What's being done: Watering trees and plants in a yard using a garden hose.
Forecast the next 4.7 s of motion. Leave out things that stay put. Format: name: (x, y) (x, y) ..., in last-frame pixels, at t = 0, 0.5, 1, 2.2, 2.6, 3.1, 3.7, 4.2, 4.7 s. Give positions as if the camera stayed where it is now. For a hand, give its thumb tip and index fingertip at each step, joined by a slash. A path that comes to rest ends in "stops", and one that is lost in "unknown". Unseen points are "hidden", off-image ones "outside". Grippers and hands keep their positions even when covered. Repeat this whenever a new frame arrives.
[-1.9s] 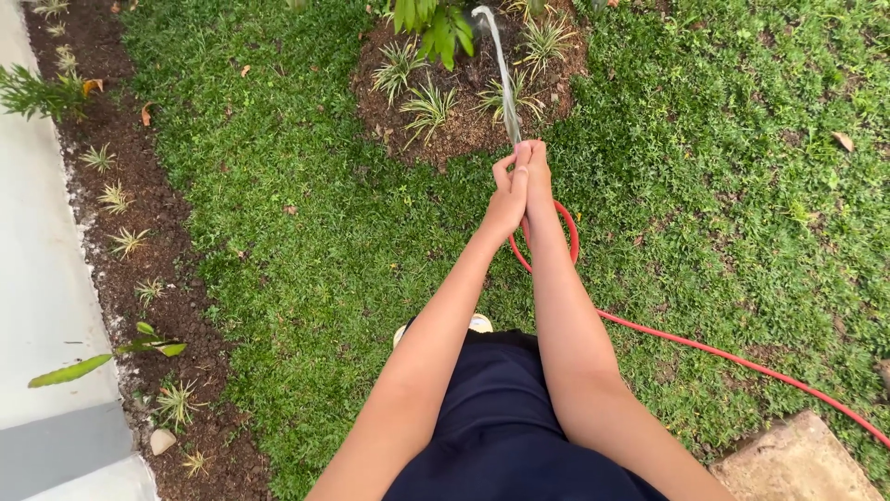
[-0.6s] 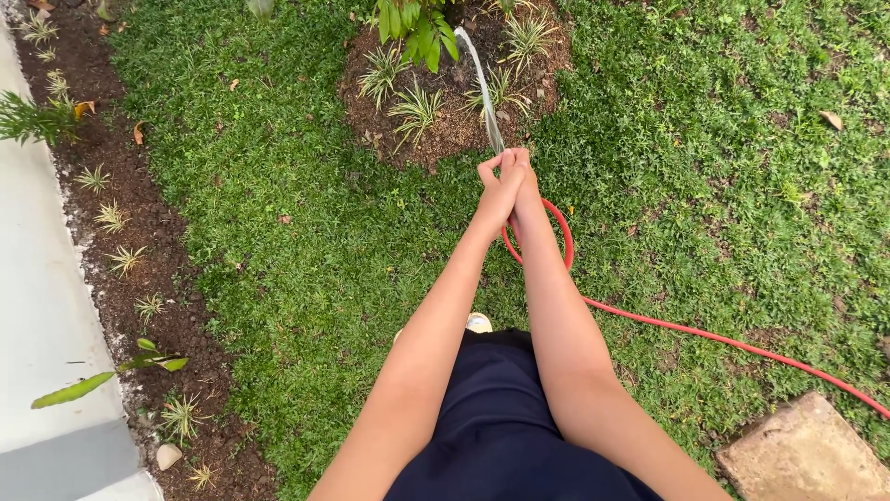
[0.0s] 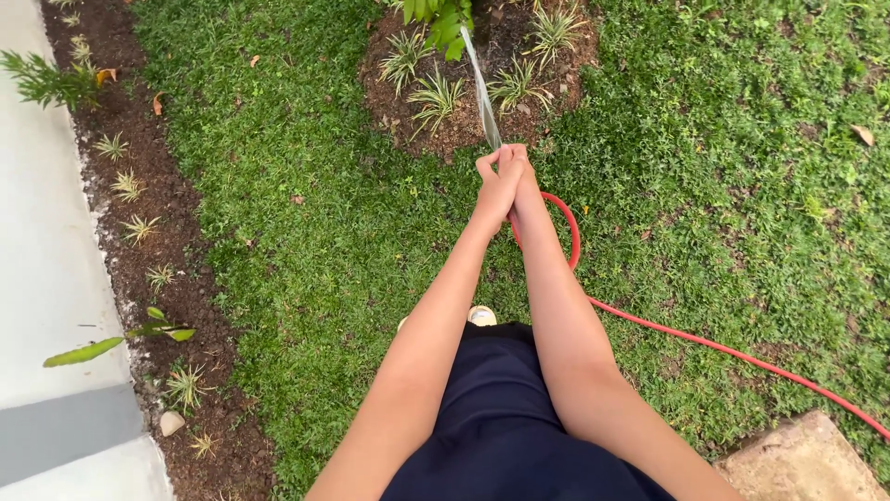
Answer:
red garden hose: (576, 242) (575, 244) (578, 246) (518, 284) (538, 307) (559, 313) (595, 282) (619, 288) (633, 299)
left hand: (521, 156)/(496, 154) (508, 161)/(489, 163) (524, 162)/(505, 162) (385, 262)/(370, 261) (397, 327)/(390, 317) (392, 358)/(391, 342) (429, 325)/(428, 312) (458, 312)/(458, 300) (484, 314)/(484, 304)
right hand: (504, 147)/(498, 156) (493, 157)/(489, 163) (509, 157)/(506, 165) (372, 255)/(377, 252) (396, 272)/(404, 270) (420, 263)/(429, 264) (469, 229)/(474, 226) (492, 248)/(495, 244) (514, 252)/(518, 251)

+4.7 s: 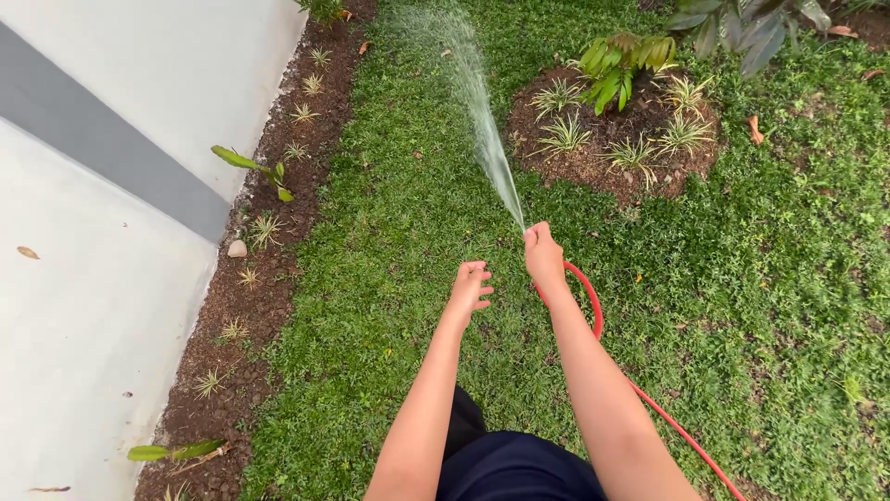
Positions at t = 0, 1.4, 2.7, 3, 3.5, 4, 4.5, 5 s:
red garden hose: (598, 317) (596, 321) (592, 317) (611, 383) (571, 338) (554, 300) (531, 254) (541, 234)
left hand: (480, 268)/(484, 265) (473, 276)/(477, 272) (475, 273)/(480, 269) (480, 268)/(486, 266) (465, 247)/(473, 246) (451, 213)/(461, 214) (466, 167)/(474, 169) (475, 161)/(479, 162)
right hand: (529, 230)/(532, 234) (523, 231)/(527, 234) (558, 237)/(559, 244) (566, 245)/(566, 253) (542, 236)/(546, 242) (514, 196)/(520, 204) (580, 140)/(581, 148) (554, 95)/(558, 104)

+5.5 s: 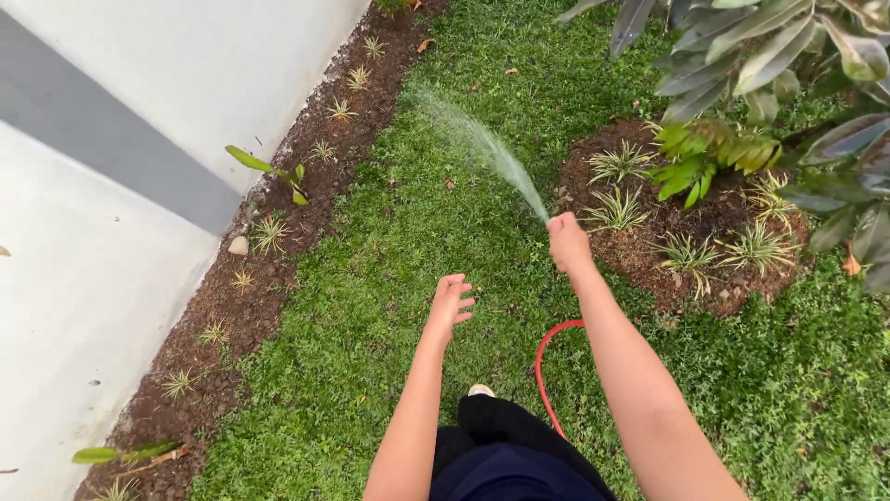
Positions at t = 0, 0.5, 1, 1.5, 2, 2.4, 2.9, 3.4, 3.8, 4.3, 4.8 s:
red garden hose: (538, 365) (528, 414) (620, 490) outside outside outside outside outside outside outside outside
left hand: (458, 282)/(463, 276) (436, 327)/(442, 319) (427, 397)/(437, 388) (470, 443)/(480, 429) (486, 452)/(494, 439) (470, 483)/(478, 463) outside outside outside outside outside
right hand: (548, 221)/(551, 226) (546, 281)/(548, 286) (532, 384)/(538, 385) (614, 461)/(613, 462) (617, 478)/(614, 478) (560, 481)/(569, 475) outside outside outside outside outside

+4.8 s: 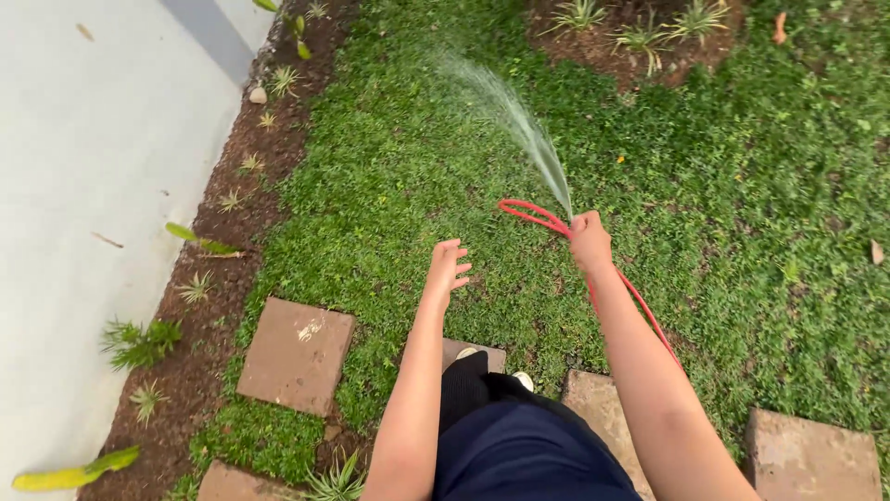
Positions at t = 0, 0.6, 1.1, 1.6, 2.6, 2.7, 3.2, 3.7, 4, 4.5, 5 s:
red garden hose: (629, 287) (670, 310) (678, 300) (672, 291) (665, 293) (663, 294) (641, 309) (624, 313) (614, 314) (608, 296) (589, 279)
left hand: (454, 247)/(458, 242) (525, 248)/(525, 238) (520, 223)/(514, 223) (524, 215)/(519, 214) (502, 228)/(504, 227) (497, 232)/(501, 232) (444, 246)/(459, 240) (438, 258)/(444, 254) (432, 270)/(439, 265) (431, 279)/(438, 275) (428, 286)/(434, 281)
right hand: (575, 215)/(581, 219) (572, 233)/(573, 241) (555, 242)/(556, 246) (544, 236)/(546, 239) (557, 220)/(557, 227) (569, 215)/(567, 223) (550, 247)/(548, 252) (538, 285)/(538, 290) (539, 287)/(541, 291) (539, 318)/(542, 321) (562, 343)/(565, 350)

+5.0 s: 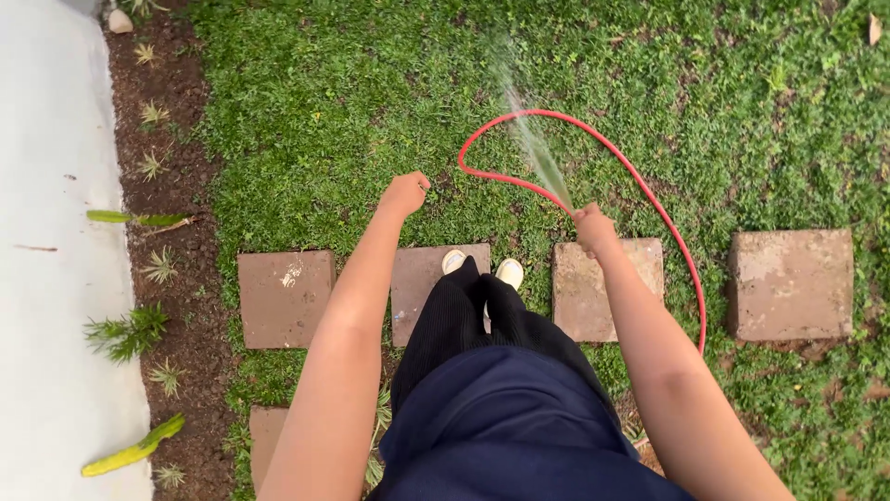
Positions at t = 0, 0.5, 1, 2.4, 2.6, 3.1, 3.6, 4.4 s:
red garden hose: (592, 132) (616, 142) (685, 190) (786, 273) (791, 303) (783, 382) (771, 421) (851, 389)
left hand: (423, 191)/(428, 185) (435, 175)/(442, 174) (502, 188)/(510, 188) (591, 306)/(590, 319) (594, 328)/(589, 340) (614, 426)/(612, 441) (637, 467)/(631, 479) (673, 428)/(663, 436)
right hand: (576, 209)/(580, 216) (584, 267)/(588, 269) (550, 313)/(545, 321) (486, 423)/(480, 415) (477, 445)/(473, 436) outside outside (606, 489)/(603, 479)

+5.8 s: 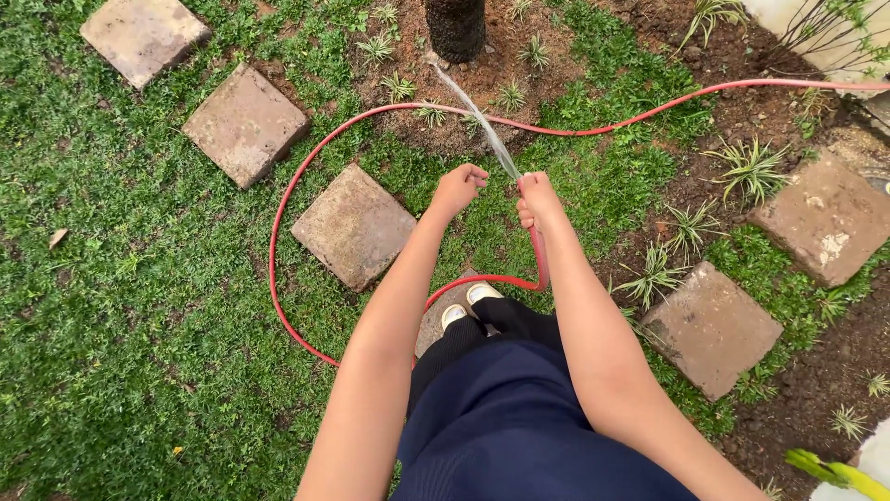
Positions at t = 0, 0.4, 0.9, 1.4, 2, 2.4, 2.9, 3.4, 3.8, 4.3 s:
red garden hose: (334, 134) (343, 126) (344, 126) (343, 131) (337, 136) (327, 156) (326, 169) (325, 164) (326, 160) (324, 155)
left hand: (472, 178)/(485, 174) (484, 173)/(498, 169) (481, 174)/(496, 170) (479, 171)/(493, 169) (469, 173)/(483, 170) (458, 183)/(471, 179) (458, 180)/(472, 177) (454, 175)/(467, 170) stops
right hand: (526, 175)/(523, 181) (534, 170)/(529, 178) (554, 173)/(551, 180) (563, 165)/(559, 172) (540, 158)/(537, 164) (537, 144)/(534, 152) (535, 126)/(530, 134) (551, 80)/(548, 87) (545, 63)/(542, 75) (549, 88)/(549, 104)

